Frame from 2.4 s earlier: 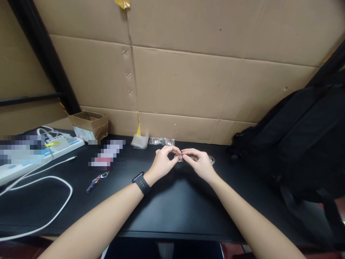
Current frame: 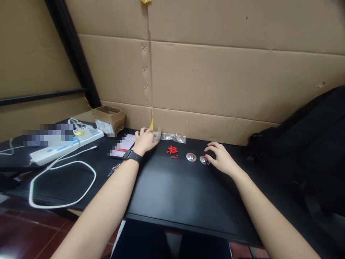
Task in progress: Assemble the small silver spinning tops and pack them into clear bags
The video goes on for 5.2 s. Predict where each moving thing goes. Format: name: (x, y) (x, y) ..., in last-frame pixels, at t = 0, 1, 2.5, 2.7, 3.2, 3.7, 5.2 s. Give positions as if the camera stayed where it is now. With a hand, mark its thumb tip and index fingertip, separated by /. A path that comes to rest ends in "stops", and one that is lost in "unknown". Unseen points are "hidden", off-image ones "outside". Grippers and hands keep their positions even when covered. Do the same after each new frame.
silver spinning top with red stem: (191, 157) (191, 157) (192, 154) (192, 152) (192, 150) (194, 149) (196, 150)
silver spinning top with red stem: (204, 160) (204, 160) (206, 154) (206, 146) (202, 148) (202, 147) (198, 150)
small clear plastic bag: hidden (147, 131) (199, 149) (199, 149) (199, 149) hidden hidden
left hand: (157, 142)/(157, 138) (144, 124)/(146, 127) (189, 152)/(189, 154) (189, 150)/(190, 152) (189, 148)/(189, 149) (192, 148)/(192, 150) (193, 150)/(194, 152)
right hand: (207, 155)/(205, 153) (209, 154)/(208, 152) (210, 153)/(209, 155) (211, 147)/(209, 147) (208, 148)/(206, 148) (207, 148)/(206, 148) (201, 151)/(200, 151)

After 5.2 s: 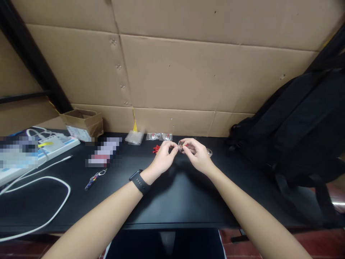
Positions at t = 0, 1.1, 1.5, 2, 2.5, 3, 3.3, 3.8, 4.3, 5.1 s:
silver spinning top with red stem: (180, 147) (209, 135) (201, 149) (196, 153) (193, 153) (188, 156) (186, 154) stops
silver spinning top with red stem: (182, 147) (211, 134) (203, 147) (198, 152) (195, 153) (189, 155) (189, 153) (187, 151) (186, 152) (186, 154)
small clear plastic bag: hidden (187, 143) (185, 151) (183, 152) (182, 152) (182, 152) (181, 150) (184, 155) stops
left hand: (177, 147)/(178, 149) (191, 157)/(195, 144) (187, 167)/(190, 161) (186, 171)/(190, 162) (185, 171)/(190, 164) (186, 171)/(190, 164) (186, 170)/(190, 164) (186, 172)/(191, 168) (179, 164)/(183, 157) (181, 158)/(181, 160)
right hand: (184, 148)/(183, 148) (207, 139)/(210, 130) (198, 156)/(197, 147) (194, 162)/(191, 154) (189, 161)/(188, 152) (191, 160)/(189, 156) (186, 158)/(188, 156) (187, 154)/(189, 152) (198, 158)/(187, 156) (192, 156)/(193, 157)

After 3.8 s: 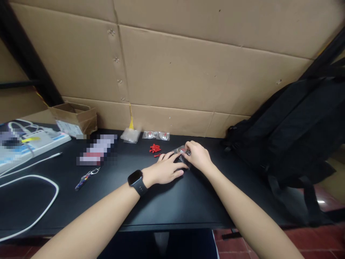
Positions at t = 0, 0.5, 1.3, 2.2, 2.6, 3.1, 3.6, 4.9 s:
silver spinning top with red stem: (183, 152) (182, 152) (183, 155) (181, 156) (178, 154) (178, 157) (178, 159) (178, 146)
silver spinning top with red stem: (184, 151) (184, 152) (185, 155) (182, 156) (180, 154) (180, 157) (180, 159) (180, 146)
small clear plastic bag: (181, 155) (185, 157) (185, 155) (181, 153) (177, 149) (179, 152) (180, 157) (179, 146)
left hand: (183, 172)/(188, 168) (176, 163)/(180, 157) (178, 157)/(178, 159) (177, 156)/(178, 143) (175, 152)/(175, 141) (174, 155)/(175, 147) (173, 159)/(173, 158) (163, 146)/(165, 148)
right hand: (184, 154)/(186, 151) (195, 158)/(184, 155) (189, 156)/(190, 157) (187, 164)/(181, 148) (183, 156)/(180, 149) (184, 152)/(185, 157) (185, 157)/(179, 153) (183, 149)/(180, 144)

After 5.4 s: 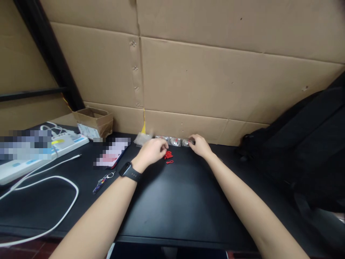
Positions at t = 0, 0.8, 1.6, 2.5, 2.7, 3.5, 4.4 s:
silver spinning top disc: hidden (219, 161) (218, 156) (197, 158) (195, 158) (193, 157) (192, 157)
small red plastic stem: (170, 162) (181, 161) (185, 161) (190, 160) (188, 158) (185, 156) (185, 155)
left hand: (165, 150)/(167, 150) (178, 159)/(177, 162) (187, 163)/(185, 163) (190, 159)/(190, 159) (189, 158)/(189, 159) (185, 157)/(187, 157) (189, 157)/(189, 157)
right hand: (190, 142)/(189, 139) (217, 166)/(213, 157) (215, 162)/(211, 152) (195, 169)/(193, 150) (193, 168)/(193, 150) (189, 166)/(193, 155) (191, 159)/(192, 157)

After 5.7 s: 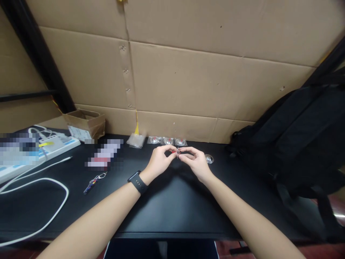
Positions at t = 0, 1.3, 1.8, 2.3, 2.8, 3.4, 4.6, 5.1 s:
silver spinning top disc: (178, 153) (183, 155) (184, 159) (183, 160) stops
small red plastic stem: (177, 152) hidden (184, 157) (186, 158) (185, 159) (183, 161) stops
silver spinning top disc: (209, 159) (209, 159) (209, 159) (209, 159) (209, 158) (208, 158) (208, 158) (193, 150)
small red plastic stem: hidden hidden hidden hidden hidden (158, 154) (170, 150) (180, 152)
left hand: (176, 153)/(179, 153) (181, 157)/(182, 154) (182, 161)/(183, 160) (176, 160)/(183, 158) (183, 170)/(188, 163) (158, 157)/(161, 153) (170, 147)/(168, 150) (179, 153)/(179, 151)
right hand: (180, 156)/(180, 151) (183, 157)/(181, 158) (186, 157)/(184, 158) (189, 156)/(187, 157) (199, 153)/(197, 150) (209, 163)/(205, 154) (209, 161)/(205, 155) (192, 156)/(192, 147)

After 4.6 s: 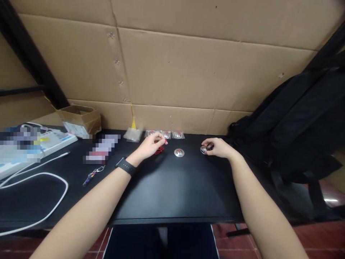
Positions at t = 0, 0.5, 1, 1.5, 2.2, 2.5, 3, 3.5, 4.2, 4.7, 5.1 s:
silver spinning top disc: (204, 149) (187, 140) (177, 145) (176, 145) (176, 146) (177, 146) (182, 150) (191, 146) (189, 154) stops
small red plastic stem: (166, 142) (176, 144) (178, 148) (175, 145) (176, 145) (176, 145) (180, 149) (194, 144) (191, 151) stops
small clear plastic bag: hidden hidden hidden hidden hidden hidden hidden hidden (138, 132) (135, 132) (153, 131)
left hand: (166, 140)/(164, 142) (175, 144)/(175, 143) (177, 146)/(177, 147) (174, 145)/(175, 146) (176, 146)/(177, 147) (174, 142)/(177, 143) (179, 152)/(180, 151) (179, 154)/(185, 154) (139, 131)/(137, 126) (130, 130)/(130, 126) (151, 125)/(152, 125)
right hand: (206, 152)/(202, 146) (188, 147)/(188, 138) (180, 151)/(182, 142) (177, 150)/(180, 145) (179, 147)/(178, 147) (182, 146)/(179, 146) (183, 146)/(181, 147) (195, 142)/(193, 143) (193, 149)/(188, 148) stops

